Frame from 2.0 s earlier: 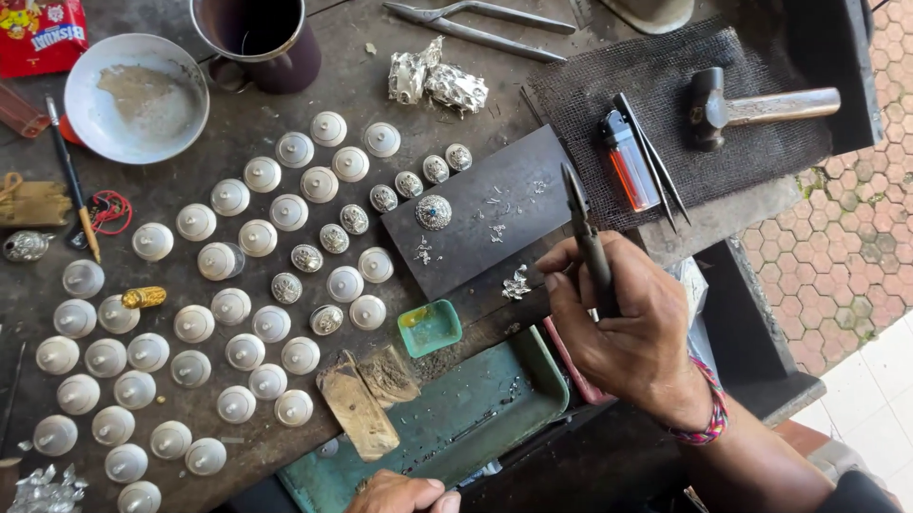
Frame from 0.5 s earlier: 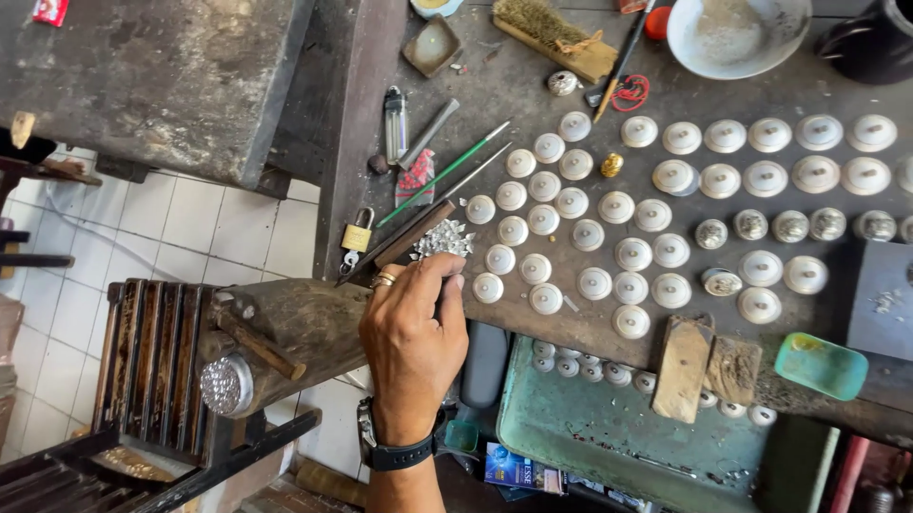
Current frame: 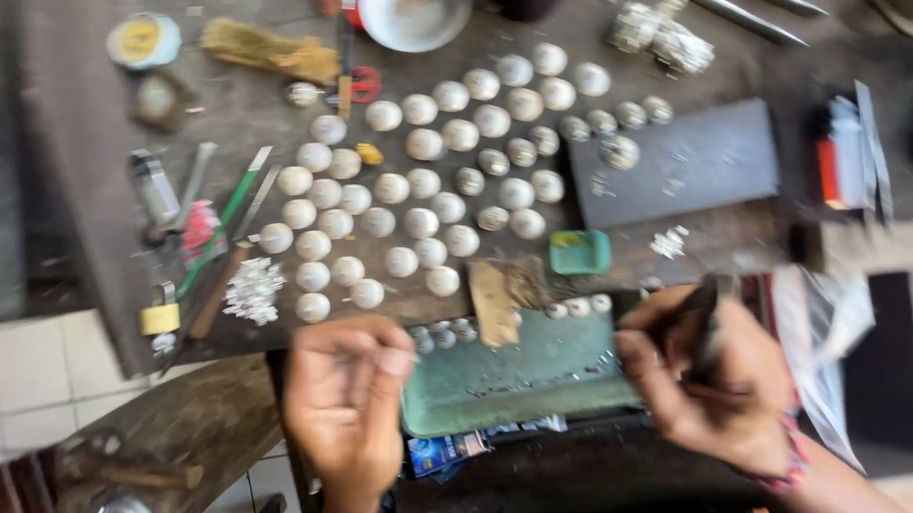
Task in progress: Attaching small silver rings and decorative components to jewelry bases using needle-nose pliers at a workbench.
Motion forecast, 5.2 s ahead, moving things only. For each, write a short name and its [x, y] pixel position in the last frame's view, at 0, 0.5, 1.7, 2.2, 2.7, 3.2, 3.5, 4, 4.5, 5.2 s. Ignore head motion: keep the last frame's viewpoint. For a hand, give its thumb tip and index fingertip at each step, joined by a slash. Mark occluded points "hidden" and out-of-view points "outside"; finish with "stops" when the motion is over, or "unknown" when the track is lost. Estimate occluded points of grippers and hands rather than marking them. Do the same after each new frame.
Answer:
needle-nose pliers with grey handles: [703, 325] [618, 440] [591, 396] [535, 409] [540, 408] [539, 408] [538, 407] [540, 408] [606, 399] [610, 426]
tiny silver leaf-shaped piece: hidden [561, 402] [522, 388] [474, 375] [481, 375] [481, 375] [481, 373] [481, 373] hidden hidden
left hand: [399, 354]/[369, 350] [546, 398]/[514, 384] [514, 392]/[516, 393] [467, 382]/[469, 381] [473, 383]/[472, 385] [477, 382]/[471, 385] [476, 381]/[472, 386] [477, 381]/[471, 385] [540, 397]/[539, 408] [557, 398]/[554, 407]
right hand: [633, 338]/[684, 372] [564, 411]/[629, 431] [565, 426]/[600, 429] [537, 435]/[538, 438] [541, 436]/[550, 432] [542, 435]/[555, 433] [542, 433]/[549, 431] [541, 433]/[567, 435] [585, 409]/[610, 407] [624, 423]/[622, 422]

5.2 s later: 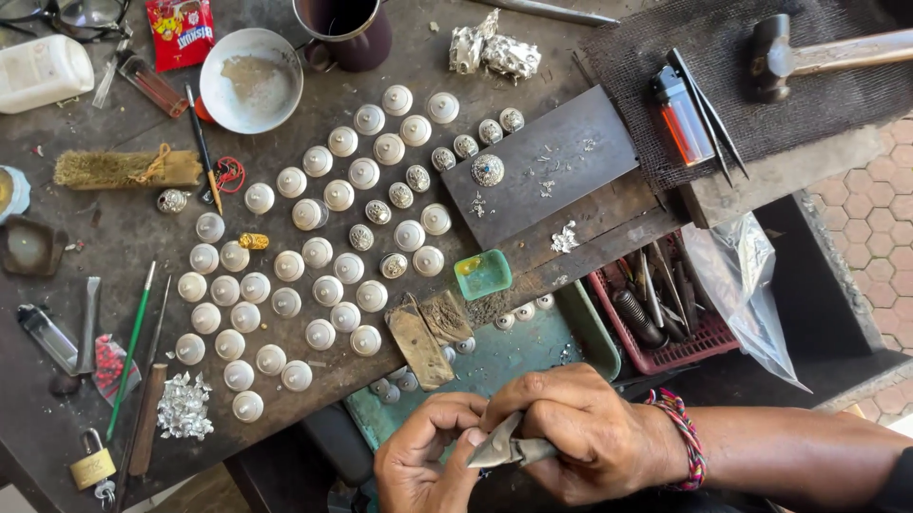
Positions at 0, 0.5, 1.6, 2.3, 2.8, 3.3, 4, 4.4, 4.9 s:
needle-nose pliers with grey handles: [514, 450] [515, 458] [457, 447] [471, 442] [527, 447] [531, 432] [525, 407] [480, 429] [458, 456]
tiny silver leaf-shaped piece: hidden hidden [381, 437] [388, 434] [460, 444] [485, 437] [446, 439] [424, 440] [387, 442]
left hand: [479, 428]/[483, 435] [480, 426]/[484, 430] [371, 445]/[378, 447] [377, 442]/[387, 444] [450, 446]/[455, 451] [477, 436]/[480, 438] [483, 433]/[486, 434] [419, 444]/[423, 450] [382, 450]/[386, 456]
right hand: [520, 446]/[531, 439] [527, 456]/[533, 442] [458, 474]/[464, 482] [472, 471]/[494, 468] [487, 458]/[536, 451] [499, 440]/[532, 437] [497, 429]/[540, 437] [482, 467]/[492, 468] [459, 488]/[464, 485]

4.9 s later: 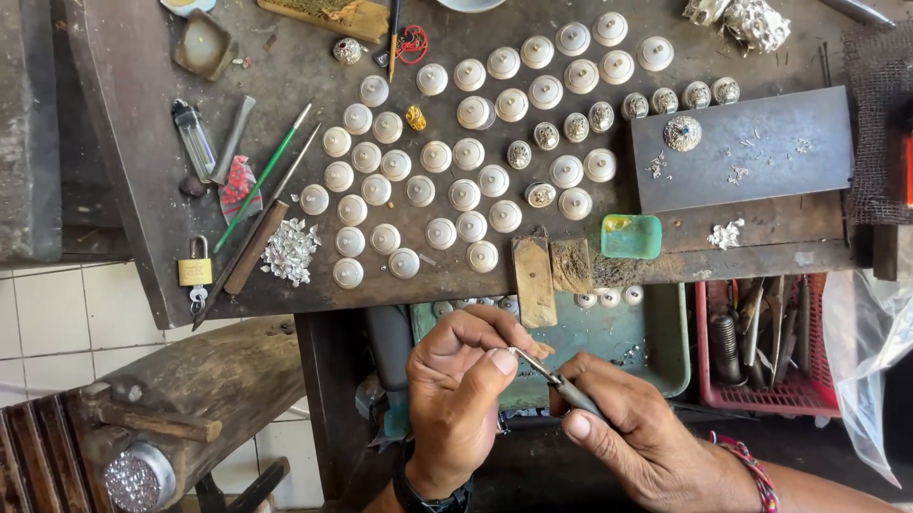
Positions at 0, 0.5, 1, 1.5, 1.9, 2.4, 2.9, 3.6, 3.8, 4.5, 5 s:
needle-nose pliers with grey handles: [568, 390] [568, 388] [569, 389] [660, 398] [659, 390] [650, 386] [576, 386] [565, 392] [565, 393] [659, 418] [734, 297]
tiny silver leaf-shaped piece: [512, 349] [513, 348] [514, 349] [569, 373] [553, 367] [533, 360] [513, 353] [511, 349] [512, 350] hidden hidden
left hand: [506, 354]/[507, 361] [508, 355]/[506, 358] [509, 354]/[508, 358] [563, 372]/[564, 380] [610, 376]/[606, 378] [593, 377]/[589, 384] [505, 356]/[507, 356] [501, 353]/[503, 353] [502, 354]/[504, 355] [587, 387]/[579, 392] [606, 377]/[610, 367]
right hand: [575, 418]/[555, 421] [578, 413]/[563, 421] [573, 417]/[579, 421] [606, 402]/[650, 373] [630, 387]/[659, 398] [618, 388]/[648, 403] [583, 415]/[570, 422] [570, 416]/[569, 427] [567, 419]/[571, 425] [686, 438]/[672, 424] [716, 314]/[729, 314]

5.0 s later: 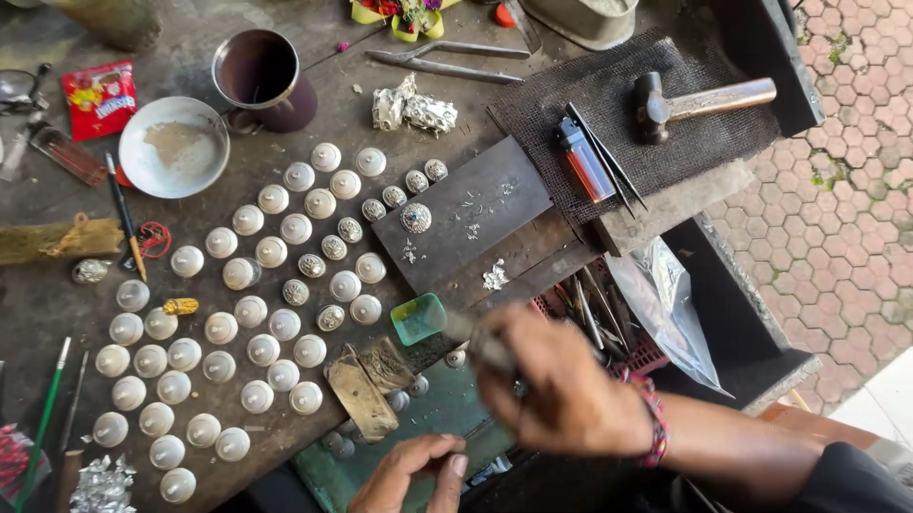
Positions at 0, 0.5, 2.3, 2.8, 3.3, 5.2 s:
needle-nose pliers with grey handles: [488, 349] [525, 235] hidden hidden hidden hidden
left hand: [456, 451]/[456, 440] [465, 454]/[455, 434] outside outside outside unknown
right hand: [482, 369]/[489, 367] [518, 265]/[513, 269] unknown

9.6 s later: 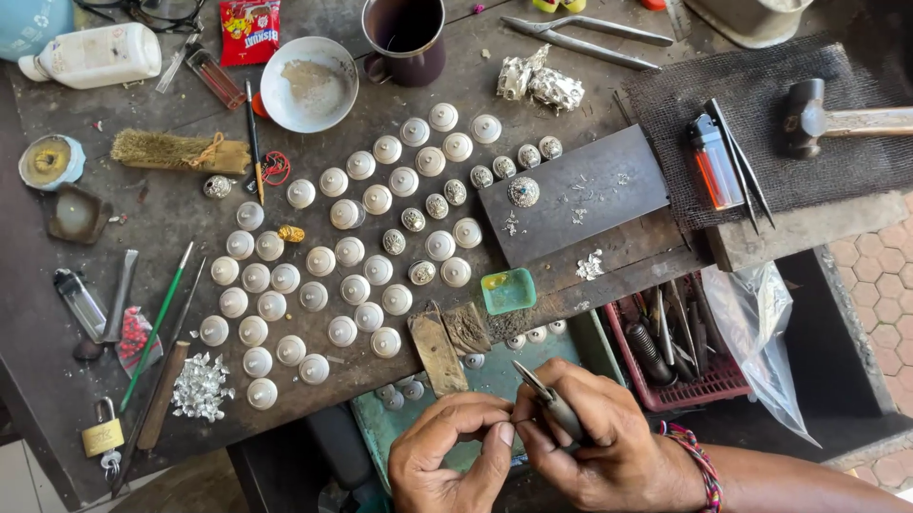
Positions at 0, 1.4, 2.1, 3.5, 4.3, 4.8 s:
needle-nose pliers with grey handles: [553, 406] [476, 449] [519, 432] [483, 438] [473, 451] [480, 447]
tiny silver leaf-shaped piece: hidden [384, 439] [412, 438] [411, 431] [393, 431] [396, 430]
left hand: [507, 422]/[511, 421] [375, 435]/[379, 447] [400, 435]/[410, 445] [405, 433]/[407, 441] [389, 435]/[391, 443] [392, 436]/[395, 444]
right hand: [521, 425]/[566, 438] [465, 475]/[481, 483] [483, 464]/[534, 470] [474, 471]/[485, 474] [462, 477]/[470, 481] [469, 476]/[482, 477]

